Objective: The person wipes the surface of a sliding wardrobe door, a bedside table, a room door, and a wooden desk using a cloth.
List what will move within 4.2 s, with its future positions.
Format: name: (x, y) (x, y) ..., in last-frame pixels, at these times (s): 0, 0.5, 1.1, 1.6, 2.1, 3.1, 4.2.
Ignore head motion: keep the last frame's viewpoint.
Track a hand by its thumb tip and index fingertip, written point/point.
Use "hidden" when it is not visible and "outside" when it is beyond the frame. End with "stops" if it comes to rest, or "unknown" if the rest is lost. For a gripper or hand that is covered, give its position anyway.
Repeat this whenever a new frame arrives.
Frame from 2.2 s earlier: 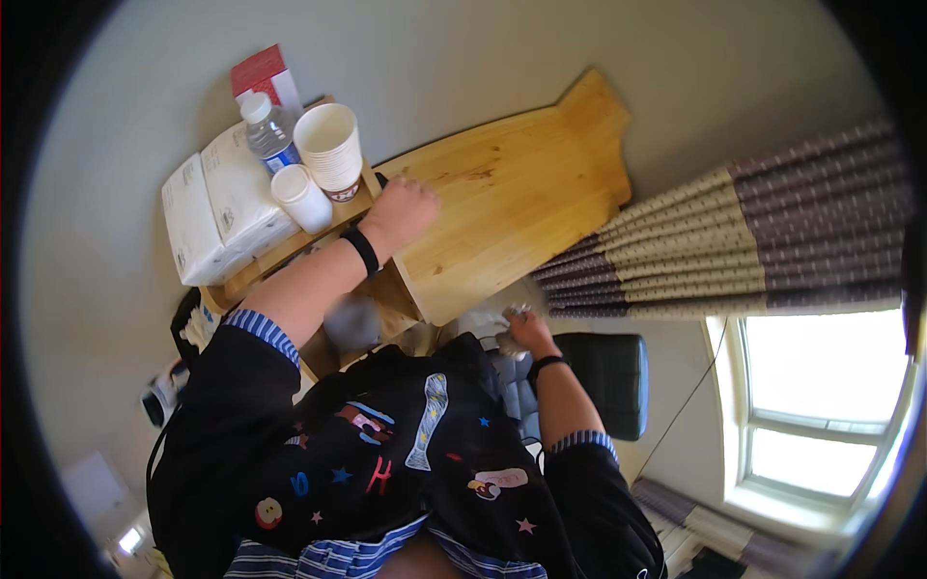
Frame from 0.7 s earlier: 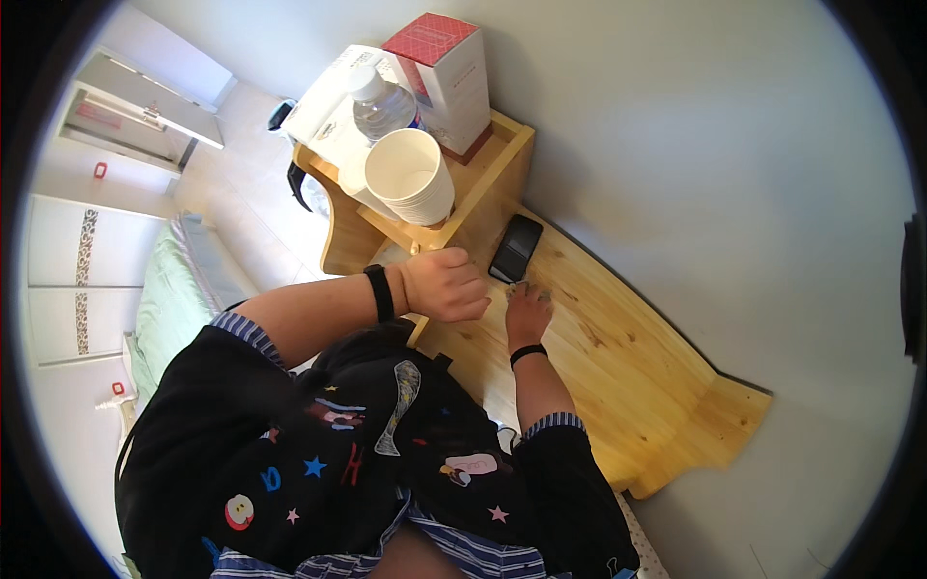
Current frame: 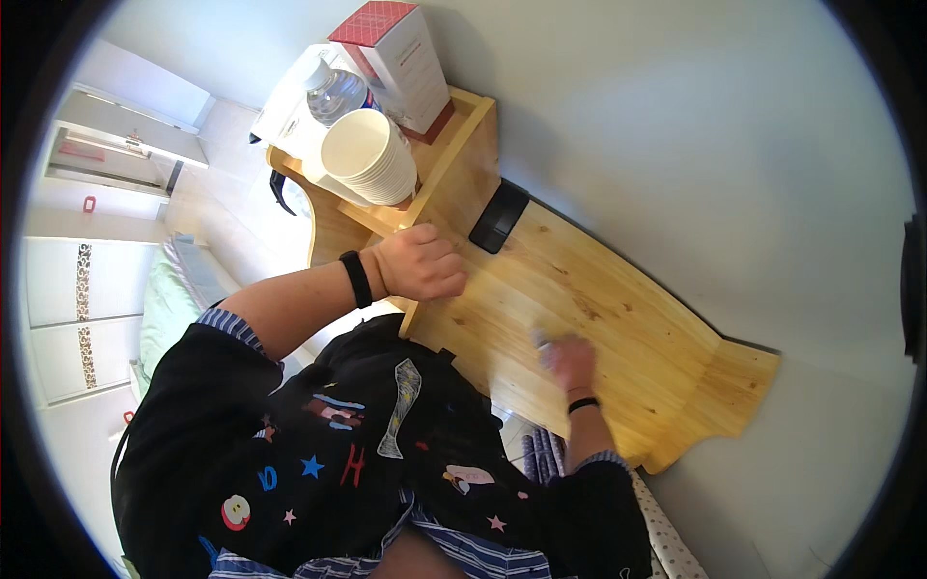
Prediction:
grey cleaning cloth: (547, 347) (473, 306) (502, 311) (575, 416) (545, 376) (658, 381) (678, 331)
left hand: (459, 275)/(442, 276) (467, 273)/(460, 273) (467, 270)/(461, 266) (469, 269)/(464, 268) (456, 278)/(436, 280) (408, 334)/(396, 332) (347, 400)/(343, 408)
right hand: (553, 350)/(559, 350) (478, 314)/(488, 315) (495, 317)/(510, 325) (567, 400)/(569, 412) (541, 391)/(551, 386) (655, 388)/(662, 390) (659, 333)/(668, 334)

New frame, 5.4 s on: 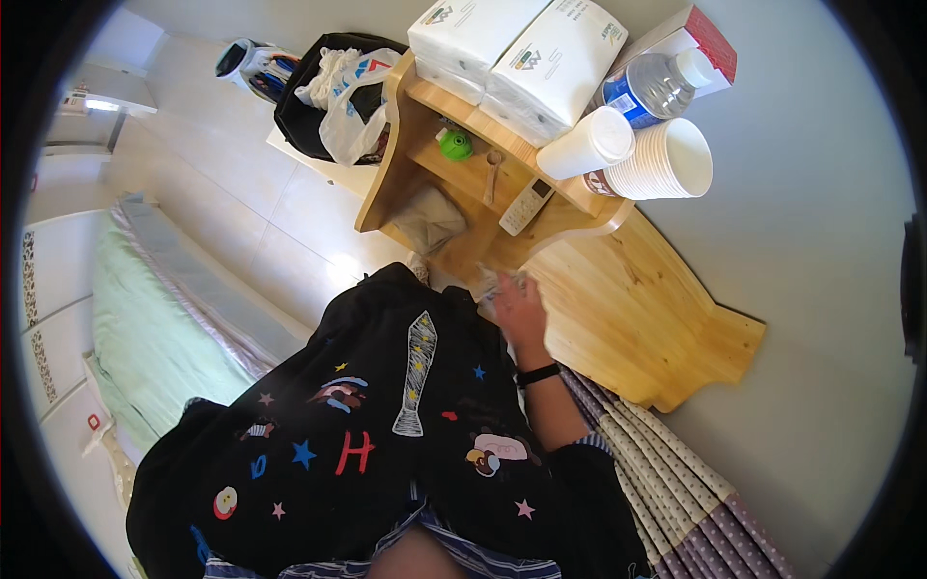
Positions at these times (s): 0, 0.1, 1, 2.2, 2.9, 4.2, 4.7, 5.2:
grey cleaning cloth: (500, 284) (542, 261) (577, 250) (610, 330) stops
left hand: (305, 352)/(301, 361) (302, 360)/(298, 371) (341, 363)/(346, 358) (448, 465)/(459, 449) (471, 400)/(467, 409) (477, 383)/(470, 379) (507, 369)/(498, 366) (486, 414)/(489, 391)
right hand: (502, 294)/(509, 269) (533, 276)/(543, 247) (567, 249)/(593, 234) (607, 334)/(623, 321) stops

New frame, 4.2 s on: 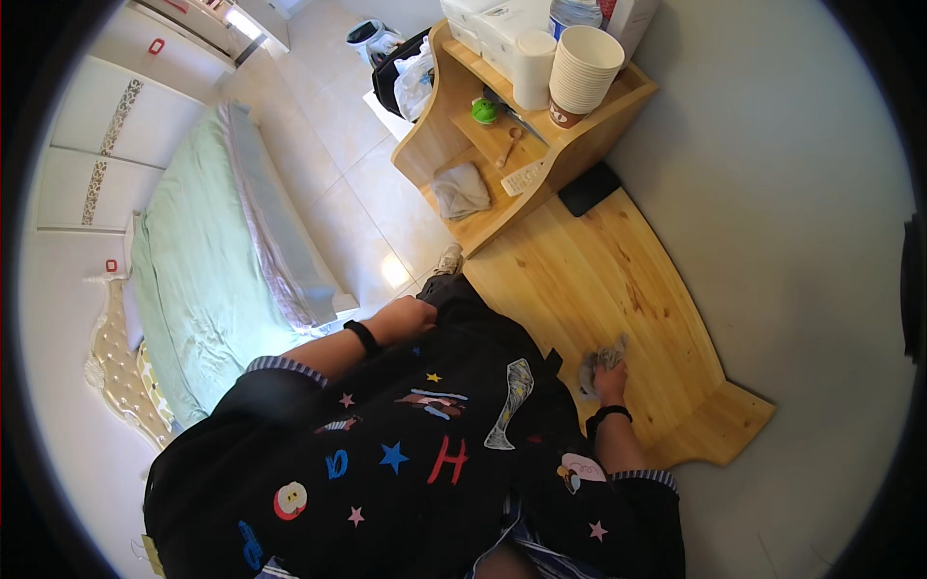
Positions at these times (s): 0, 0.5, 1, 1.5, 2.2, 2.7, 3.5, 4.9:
grey cleaning cloth: (601, 363) (600, 365) (600, 363) (605, 340) stops
left hand: (432, 328)/(428, 324) (467, 331)/(461, 326) (421, 350)/(435, 333) (404, 351)/(409, 346) (427, 289)/(406, 301) (395, 251)/(386, 253) (364, 218)/(357, 219) (290, 249)/(295, 253)
right hand: (598, 362)/(617, 356) (599, 361)/(621, 359) (601, 361)/(623, 358) (599, 343)/(628, 339) (533, 404)/(531, 394) (491, 393)/(498, 385) (497, 323)/(498, 338) (420, 375)/(424, 365)

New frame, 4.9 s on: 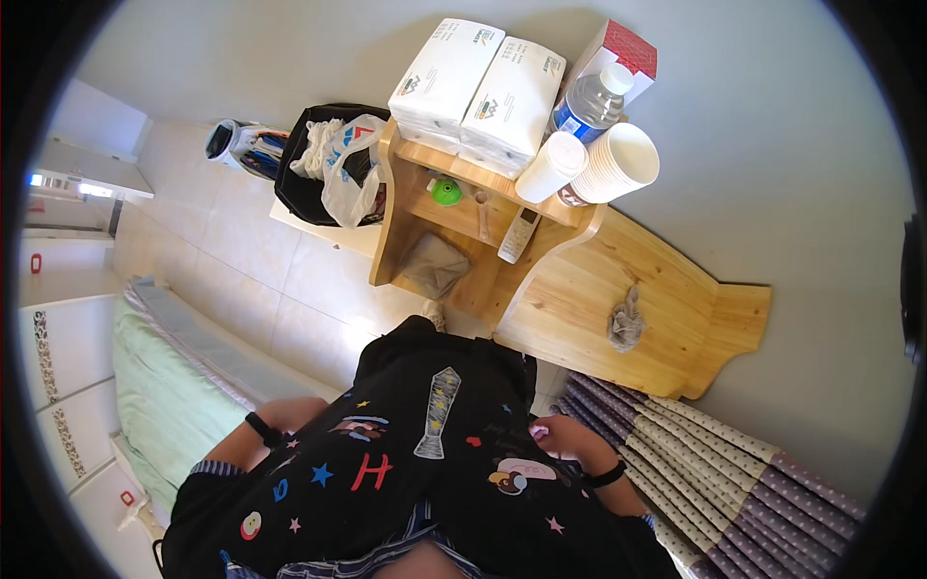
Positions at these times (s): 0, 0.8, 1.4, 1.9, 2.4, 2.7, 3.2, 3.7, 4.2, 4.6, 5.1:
grey cleaning cloth: (624, 321) (624, 321) (624, 321) (624, 321) (624, 321) (624, 321) (624, 321) (625, 315) (652, 352) (650, 267) (626, 322)
left hand: (337, 424)/(340, 422) (358, 432)/(361, 429) (371, 438)/(377, 438) (408, 430)/(415, 418) (409, 457)/(407, 451) (402, 443)/(398, 440) (378, 417)/(371, 416) (392, 359)/(384, 378) (420, 339)/(409, 347) (438, 419)/(430, 431) (394, 450)/(390, 460)
right hand: (535, 448)/(529, 438) (534, 484)/(529, 476) (574, 469)/(562, 457) (593, 459)/(585, 458) (599, 460)/(593, 459) (592, 464)/(586, 464) (588, 432)/(588, 428) (599, 316)/(621, 316) (638, 357)/(654, 348) (631, 273)/(639, 266) (615, 331)/(617, 317)

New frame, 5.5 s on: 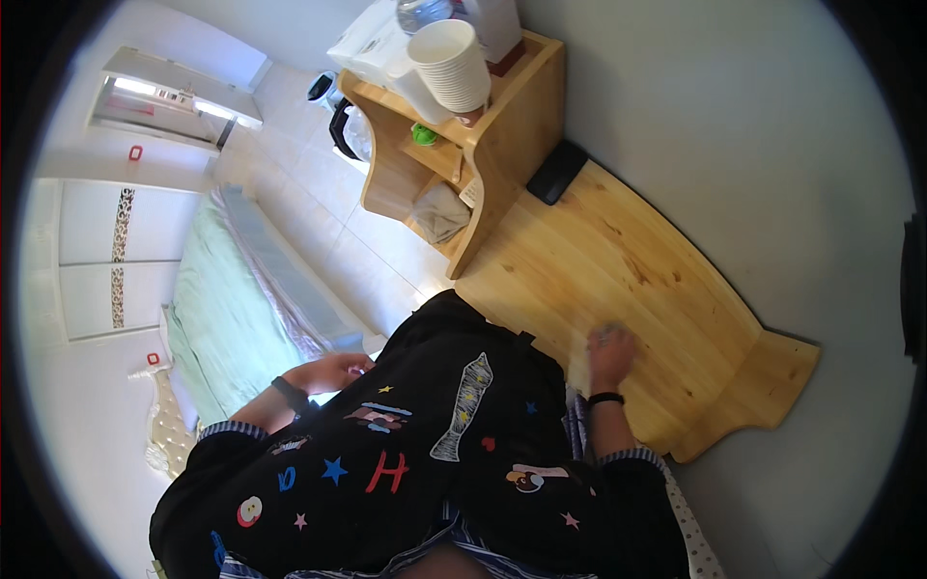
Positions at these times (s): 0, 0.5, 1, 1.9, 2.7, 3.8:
grey cleaning cloth: (611, 337) (481, 182) (483, 283) (486, 237) (643, 387) (675, 374)
left hand: (370, 381)/(375, 370) (349, 377)/(367, 362) (301, 309)/(296, 311) (357, 260)/(367, 255) (479, 238)/(454, 232) (416, 516)/(413, 497)
right hand: (604, 332)/(619, 328) (474, 185)/(500, 172) (479, 264)/(502, 261) (472, 234)/(504, 232) (650, 372)/(666, 381) (678, 346)/(689, 353)

